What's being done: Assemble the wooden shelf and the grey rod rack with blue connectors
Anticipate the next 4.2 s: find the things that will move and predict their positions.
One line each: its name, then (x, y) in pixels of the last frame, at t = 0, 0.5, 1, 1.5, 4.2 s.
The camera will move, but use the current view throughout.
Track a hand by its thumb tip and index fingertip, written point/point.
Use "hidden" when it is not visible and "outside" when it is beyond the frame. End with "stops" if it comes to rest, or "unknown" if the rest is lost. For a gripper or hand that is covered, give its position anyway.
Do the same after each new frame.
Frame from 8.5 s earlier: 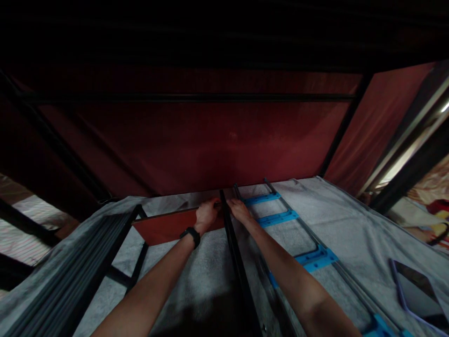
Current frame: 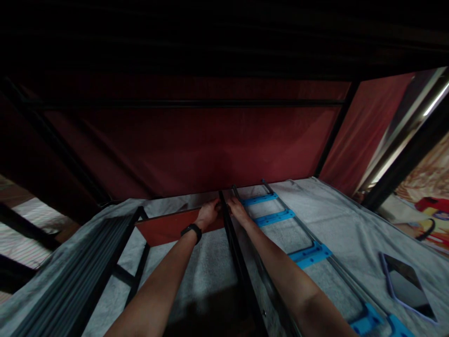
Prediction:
left hand: (219, 208)/(222, 204) (219, 208)/(222, 204) (219, 208)/(222, 203) (219, 207)/(222, 203) (131, 225)/(131, 232)

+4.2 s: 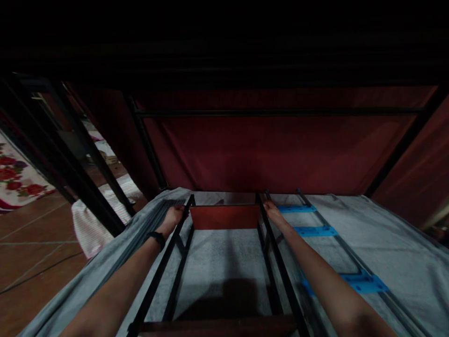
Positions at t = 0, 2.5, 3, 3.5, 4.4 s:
two-tier wooden shelf with black frame: (221, 262) (225, 265) (221, 250) (217, 243) (212, 271)
left hand: (187, 207)/(187, 212) (190, 199)/(191, 203) (161, 173)/(166, 177) (137, 191)/(129, 200) (119, 257)/(122, 250)
right hand: (265, 205)/(263, 208) (264, 192)/(263, 197) (290, 165)/(284, 174) (324, 186)/(301, 192) (345, 254)/(316, 243)

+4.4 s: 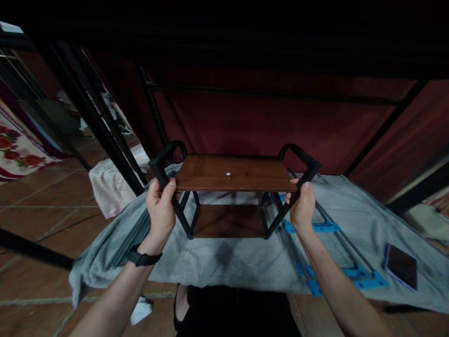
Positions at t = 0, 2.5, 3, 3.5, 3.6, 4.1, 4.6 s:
two-tier wooden shelf with black frame: (232, 192) (227, 203) (229, 202) (225, 202) stops
right hand: (307, 182)/(293, 183) (306, 192)/(301, 196) (305, 192)/(299, 199) (302, 197)/(299, 201) (302, 197)/(299, 203) (300, 195)/(297, 203) (300, 193)/(296, 202)

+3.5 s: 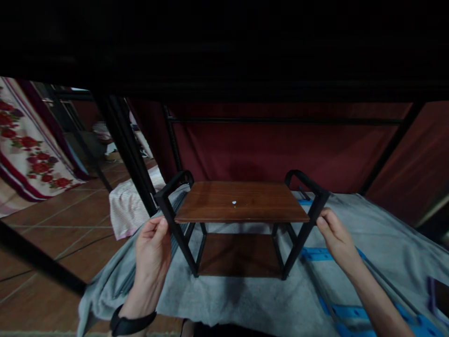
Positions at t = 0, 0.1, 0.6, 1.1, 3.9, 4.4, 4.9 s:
right hand: (317, 220)/(314, 224) (317, 219)/(315, 226) (315, 218)/(313, 226) (314, 216)/(311, 225) (287, 184)/(286, 188) (284, 184)/(289, 188) (286, 183)/(290, 186)

